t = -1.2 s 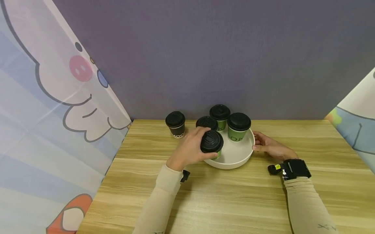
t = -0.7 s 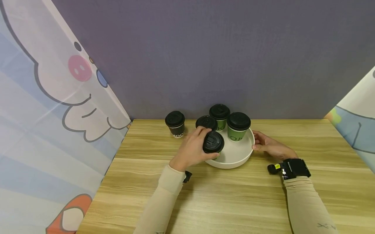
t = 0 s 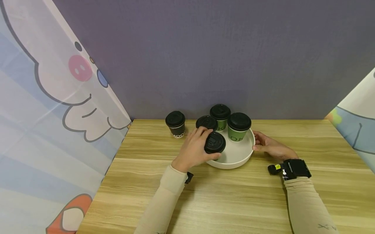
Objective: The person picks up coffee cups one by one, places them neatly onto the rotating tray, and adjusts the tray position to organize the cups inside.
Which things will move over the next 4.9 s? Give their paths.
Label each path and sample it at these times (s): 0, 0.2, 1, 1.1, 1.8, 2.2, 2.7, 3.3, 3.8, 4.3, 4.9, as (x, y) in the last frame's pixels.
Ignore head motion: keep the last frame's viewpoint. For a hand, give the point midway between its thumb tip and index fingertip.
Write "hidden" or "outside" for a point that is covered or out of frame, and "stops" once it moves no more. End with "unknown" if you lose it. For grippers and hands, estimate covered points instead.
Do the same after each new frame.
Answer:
black lidded coffee cup: (176, 124) (176, 124) (176, 124) (176, 124) (176, 124) (177, 124) (174, 125) (175, 126) (176, 129) (178, 132) (181, 135)
green coffee cup with black lid: (215, 146) (215, 146) (212, 144) (212, 144) (211, 145) (211, 145) (211, 145) (211, 145) (209, 144) (206, 141) (205, 138)
green coffee cup with black lid: (220, 116) (221, 116) (223, 117) (223, 117) (223, 117) (223, 117) (223, 117) (223, 117) (224, 116) (228, 117) (230, 117)
left hand: (217, 144) (218, 142) (217, 141) (217, 141) (180, 123) (177, 124) (175, 123) (177, 126) (175, 125) (177, 126) (182, 130)

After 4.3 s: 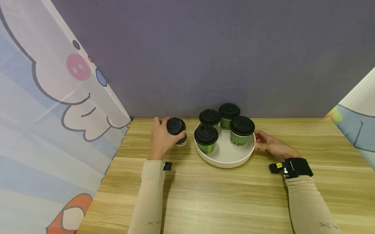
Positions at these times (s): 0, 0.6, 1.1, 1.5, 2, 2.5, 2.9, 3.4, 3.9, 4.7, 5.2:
black lidded coffee cup: (178, 131) (181, 134) (183, 136) (184, 138) (184, 138) (187, 141) (193, 142) (202, 143) (213, 142) (222, 145) (223, 147)
green coffee cup with black lid: (206, 140) (205, 137) (204, 136) (204, 136) (205, 127) stops
left hand: (177, 125) (182, 129) (185, 131) (187, 133) (186, 133) (190, 137) (195, 138) (205, 141) (217, 141) (225, 145) (227, 145)

